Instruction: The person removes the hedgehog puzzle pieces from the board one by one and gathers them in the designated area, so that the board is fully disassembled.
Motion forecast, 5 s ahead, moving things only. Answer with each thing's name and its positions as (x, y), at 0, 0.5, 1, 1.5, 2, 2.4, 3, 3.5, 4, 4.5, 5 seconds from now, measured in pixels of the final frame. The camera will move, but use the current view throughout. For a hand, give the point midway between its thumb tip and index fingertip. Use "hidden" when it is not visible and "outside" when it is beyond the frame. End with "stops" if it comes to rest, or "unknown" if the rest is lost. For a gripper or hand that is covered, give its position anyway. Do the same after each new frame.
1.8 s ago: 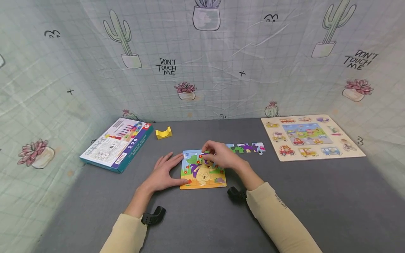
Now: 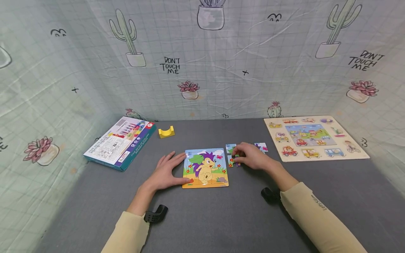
right hand: (232, 159) (234, 163) (234, 163) (220, 158) (203, 161) (202, 164) (201, 166) (201, 165) (200, 164) (200, 159) (203, 156)

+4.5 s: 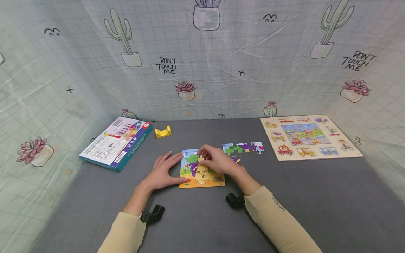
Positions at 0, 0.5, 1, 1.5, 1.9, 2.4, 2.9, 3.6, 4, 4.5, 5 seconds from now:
tan hedgehog torso puzzle piece: (202, 166) (204, 166) (213, 161) (229, 160) (239, 161) (245, 162) (249, 162) (248, 163) (248, 163) stops
right hand: (197, 159) (199, 156) (210, 151) (226, 150) (235, 151) (241, 152) (244, 153) (243, 154) (244, 157) (244, 157) (235, 153)

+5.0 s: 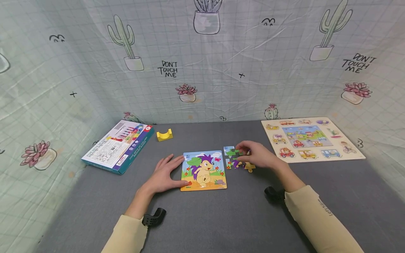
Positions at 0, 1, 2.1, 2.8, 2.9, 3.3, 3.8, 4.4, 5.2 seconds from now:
hedgehog snout and flower puzzle piece: (216, 169) (216, 169) (216, 169) (216, 167) (216, 167) (216, 166) (218, 166) (229, 161) (252, 161)
right hand: (236, 156) (212, 164) (211, 170) (211, 167) (211, 167) (212, 167) (214, 164) (225, 157) (250, 159)

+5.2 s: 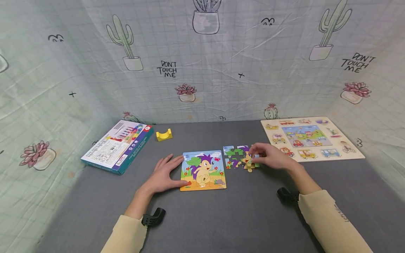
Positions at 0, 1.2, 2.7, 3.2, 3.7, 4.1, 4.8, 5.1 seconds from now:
hedgehog snout and flower puzzle piece: (251, 161) (263, 162) stops
right hand: (250, 159) (260, 159) (257, 159) (243, 157) (226, 159) (211, 162) (192, 169) (190, 174)

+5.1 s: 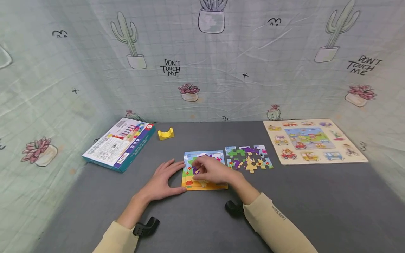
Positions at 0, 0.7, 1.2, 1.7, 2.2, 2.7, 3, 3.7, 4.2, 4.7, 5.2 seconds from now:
corner puzzle piece with red apples: (190, 181) (190, 181) (190, 181) (190, 180) (190, 180) (194, 177) (199, 174) (219, 172) (233, 175) (236, 177) (236, 179)
right hand: (191, 173) (188, 178) (188, 180) (188, 178) (187, 174) (192, 170) (197, 166) (218, 165) (230, 169) (234, 170) (233, 172)

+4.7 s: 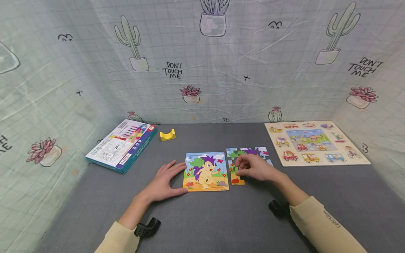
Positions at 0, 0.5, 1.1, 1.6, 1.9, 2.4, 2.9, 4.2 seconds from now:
right hand: (235, 171) (235, 173) (235, 175) (230, 173) (222, 172) (210, 174) (205, 179) (207, 180)

